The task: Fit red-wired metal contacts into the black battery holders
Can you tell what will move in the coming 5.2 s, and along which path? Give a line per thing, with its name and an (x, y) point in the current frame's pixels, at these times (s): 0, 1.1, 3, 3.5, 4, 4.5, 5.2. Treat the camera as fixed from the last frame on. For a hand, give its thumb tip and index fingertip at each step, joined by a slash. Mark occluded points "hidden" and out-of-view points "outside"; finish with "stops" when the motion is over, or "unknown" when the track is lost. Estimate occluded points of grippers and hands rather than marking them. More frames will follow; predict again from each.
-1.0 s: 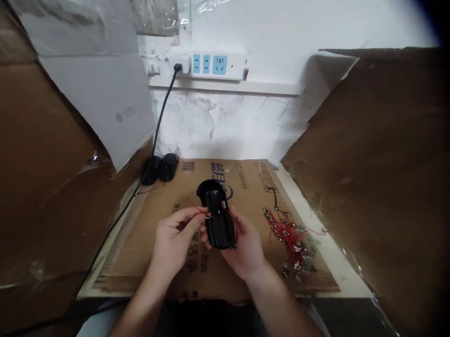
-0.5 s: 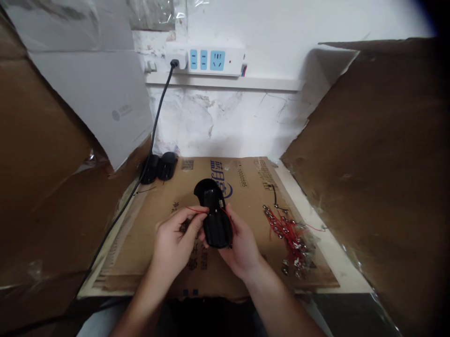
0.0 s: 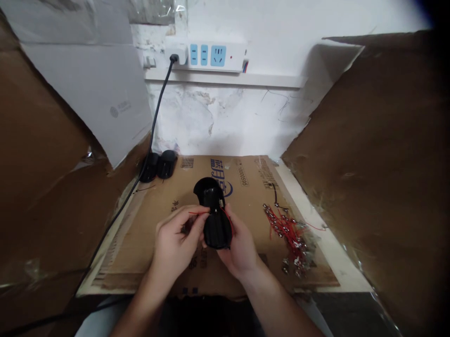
black plastic battery holder: (214, 215) (217, 218) (211, 224) (214, 222) (214, 208) (208, 222) (208, 239)
red-wired metal contact: (200, 213) (201, 214) hidden hidden hidden (186, 245) (182, 259)
left hand: (203, 216)/(208, 213) (206, 216)/(213, 217) (215, 225)/(201, 217) (211, 221)/(202, 215) (193, 206)/(203, 203) (195, 205)/(199, 210) (198, 218)/(199, 219)
right hand: (224, 203)/(209, 210) (227, 206)/(210, 210) (221, 215)/(205, 214) (225, 212)/(204, 212) (201, 223)/(226, 184) (263, 197)/(266, 190) (274, 200)/(273, 201)

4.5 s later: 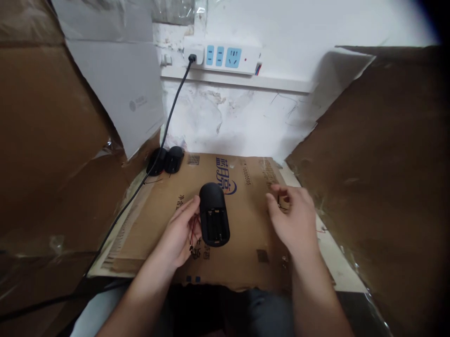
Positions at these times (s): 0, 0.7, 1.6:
black plastic battery holder: (214, 214) (214, 230) hidden
red-wired metal contact: (193, 234) (189, 246) hidden
small wired metal contact: hidden (275, 197) (209, 200)
left hand: (203, 197)/(206, 203) (206, 209)/(206, 211) (190, 179)/(178, 166)
right hand: (267, 195)/(270, 189) (277, 199)/(276, 200) (209, 204)/(210, 199)

